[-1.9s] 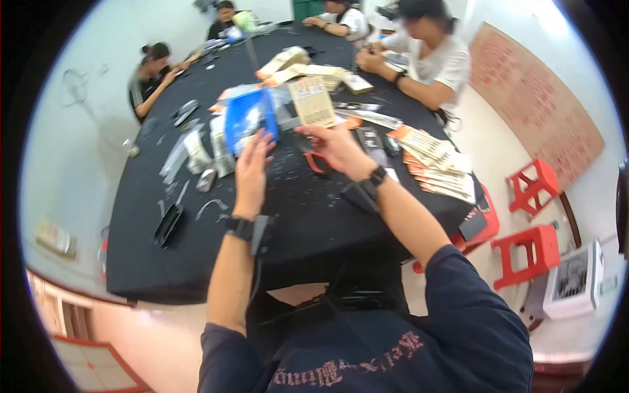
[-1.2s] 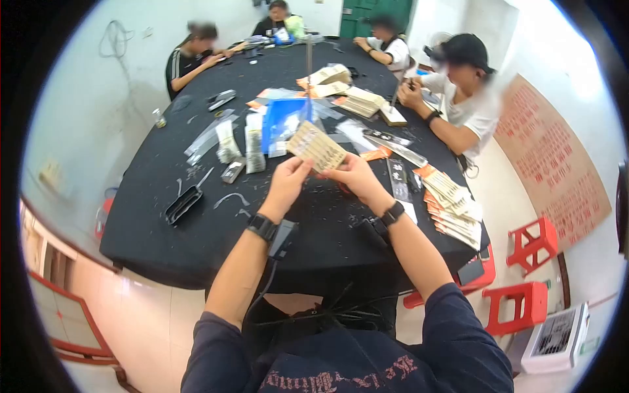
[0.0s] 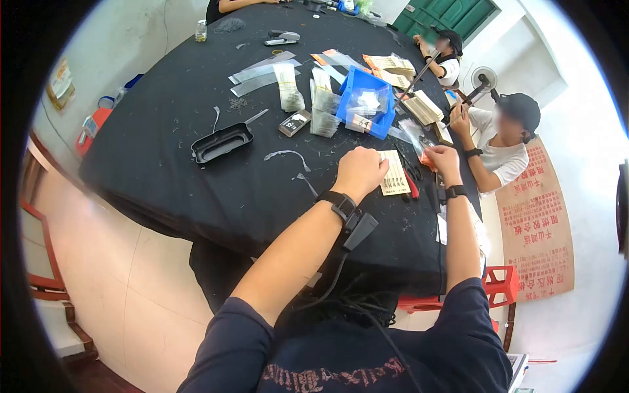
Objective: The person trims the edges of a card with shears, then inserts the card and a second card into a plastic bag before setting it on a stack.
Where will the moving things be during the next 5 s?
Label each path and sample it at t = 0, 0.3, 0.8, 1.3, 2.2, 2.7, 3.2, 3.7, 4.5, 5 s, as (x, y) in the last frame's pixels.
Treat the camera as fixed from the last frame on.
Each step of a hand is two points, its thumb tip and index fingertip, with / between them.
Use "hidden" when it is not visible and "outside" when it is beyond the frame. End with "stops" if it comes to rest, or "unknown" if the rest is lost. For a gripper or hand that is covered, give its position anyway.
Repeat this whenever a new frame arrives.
clear plastic bag with orange header: (415, 140) (437, 151) (430, 133) (430, 137) (446, 153) (424, 167) (422, 167) (417, 157) (419, 148) (417, 163)
left hand: (386, 161)/(374, 168) (395, 142)/(397, 167) (398, 151)/(397, 148) (406, 162)/(403, 159) (400, 157)/(396, 163) (407, 164)/(404, 171) (410, 172)/(402, 174) (419, 180)/(417, 177) (398, 157)/(398, 162) (400, 149)/(399, 164)
right hand: (427, 150)/(429, 151) (460, 155)/(457, 152) (453, 149)/(437, 143) (414, 166)/(406, 168) (440, 161)/(447, 170) (410, 175)/(408, 166) (419, 171)/(412, 167) (439, 163)/(425, 155) (423, 173)/(424, 161) (419, 172)/(421, 169)

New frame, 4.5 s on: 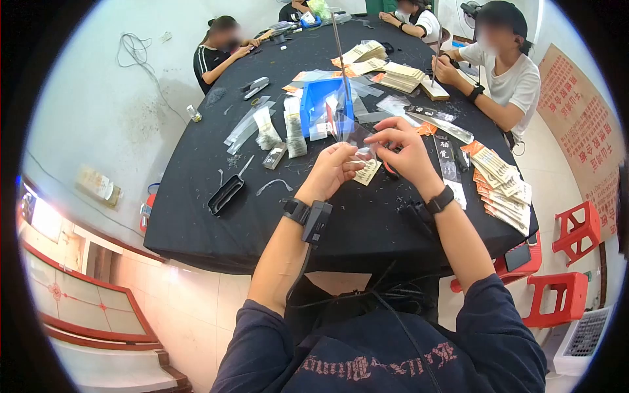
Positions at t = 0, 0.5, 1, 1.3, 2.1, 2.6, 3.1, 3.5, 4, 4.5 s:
cream fishhook card: (366, 169) (366, 169) (366, 169) (366, 169) (352, 164) (354, 164) (349, 137) stops
clear plastic bag with orange header: (350, 129) (359, 143) (356, 141) (359, 143) (322, 116) (319, 115) (312, 116) (315, 116) stops
left hand: (351, 145)/(356, 149) (347, 137)/(361, 149) (366, 153)/(373, 156) (362, 152)/(371, 158) (320, 128)/(331, 122) (320, 126)/(325, 114) (303, 127)/(305, 117) (309, 126)/(316, 120) (316, 126)/(324, 120) (322, 129)/(327, 121)
right hand: (380, 147)/(371, 136) (375, 147)/(379, 144) (374, 150)/(373, 148) (371, 154)/(370, 152) (364, 179)/(377, 150) (366, 183)/(374, 157) (367, 162)/(372, 135) stops

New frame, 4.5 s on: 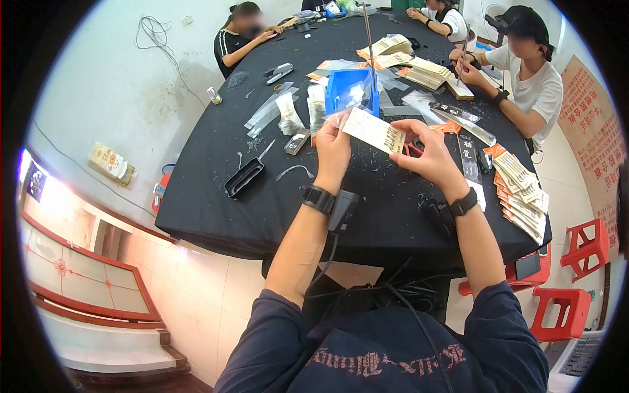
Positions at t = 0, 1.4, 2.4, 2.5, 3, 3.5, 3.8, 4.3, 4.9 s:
cream fishhook card: (374, 132) (381, 126) (379, 126) (379, 123) (390, 115) (380, 122) (378, 122) (377, 123) (372, 121)
clear plastic bag with orange header: (346, 102) (348, 101) (350, 100) (349, 99) (334, 78) (342, 86) (345, 84) (349, 89) (342, 101)
left hand: (348, 117)/(354, 110) (356, 124)/(360, 120) (343, 118)/(363, 124) (342, 117)/(365, 120) (350, 113)/(364, 114) (360, 118)/(365, 118) (364, 122)/(365, 116) (352, 119)/(363, 114) (326, 113)/(361, 108)
right hand: (395, 158)/(397, 128) (397, 154)/(404, 123) (396, 152)/(403, 124) (398, 145)/(400, 126) (424, 119)/(393, 126) (412, 128)/(384, 135) (412, 128)/(383, 134) (405, 134)/(382, 137) (393, 150)/(399, 118)

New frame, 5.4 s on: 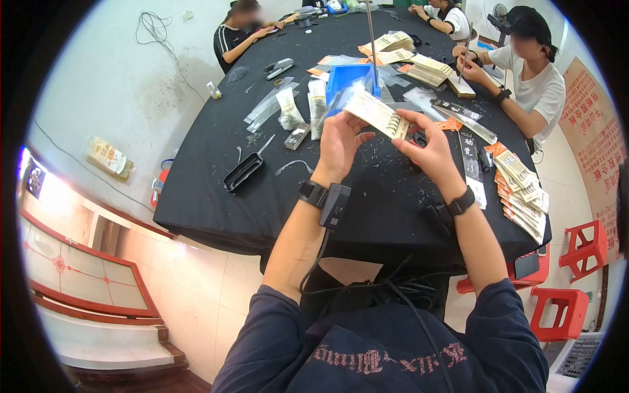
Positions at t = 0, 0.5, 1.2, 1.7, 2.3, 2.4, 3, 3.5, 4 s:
cream fishhook card: (376, 115) (383, 115) (391, 130) (398, 136) (393, 135) stops
clear plastic bag with orange header: (343, 96) (332, 96) (362, 98) (372, 102) stops
left hand: (339, 110)/(366, 102) (348, 111)/(356, 110) (368, 117)/(370, 125) (376, 122)/(377, 131) (371, 120)/(374, 127) stops
right hand: (396, 143)/(399, 116) (421, 118)/(388, 126) (405, 133)/(408, 122) (408, 126)/(413, 125) (408, 130)/(406, 122) (408, 131)/(404, 122) (398, 144)/(394, 129) (401, 142)/(396, 130) (403, 137)/(396, 122)

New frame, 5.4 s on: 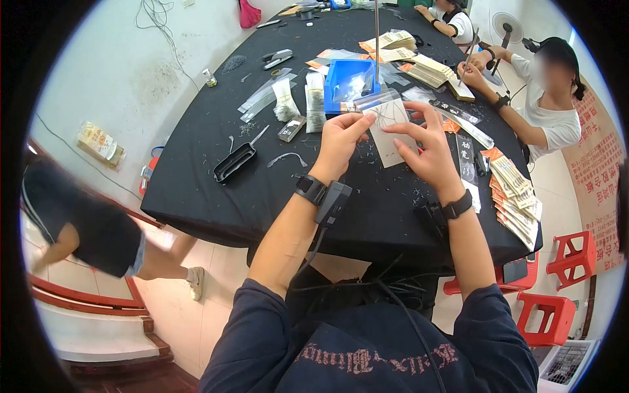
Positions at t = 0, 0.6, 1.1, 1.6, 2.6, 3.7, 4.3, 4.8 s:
cream fishhook card: (391, 133) (392, 135) (391, 135) (391, 135) (396, 142) stops
clear plastic bag with orange header: (374, 97) (374, 99) (373, 98) (374, 99) (382, 106) (385, 107) (376, 102) (385, 107)
left hand: (371, 116)/(374, 122) (372, 117)/(374, 124) (372, 116)/(373, 124) (373, 118)/(373, 125) (384, 128)/(384, 133) (388, 131)/(387, 134) stops
right hand: (400, 144)/(390, 130) (402, 140)/(391, 122) (402, 141)/(391, 126) (403, 137)/(402, 129) (402, 133)/(409, 131) (405, 135)/(411, 133) stops

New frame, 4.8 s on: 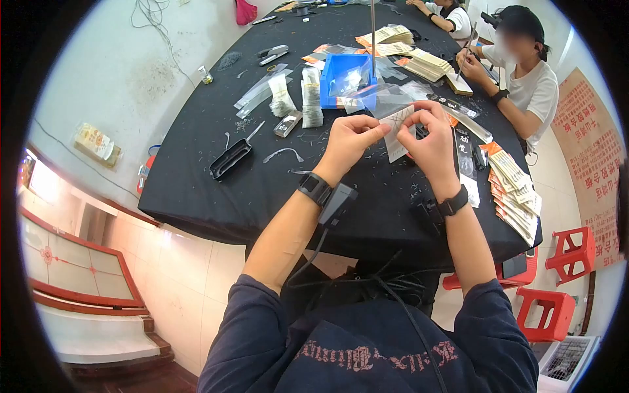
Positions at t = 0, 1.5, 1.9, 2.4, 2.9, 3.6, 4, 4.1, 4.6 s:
left hand: (387, 128)/(384, 131) (373, 114)/(372, 119) (372, 114)/(372, 118) unknown
right hand: (406, 129)/(411, 126) (404, 132)/(410, 130) (399, 130)/(402, 120) (398, 131)/(396, 118) (394, 137)/(389, 123) (398, 129)/(391, 117) (399, 129)/(392, 116) (397, 131)/(389, 117) (401, 128)/(392, 113)

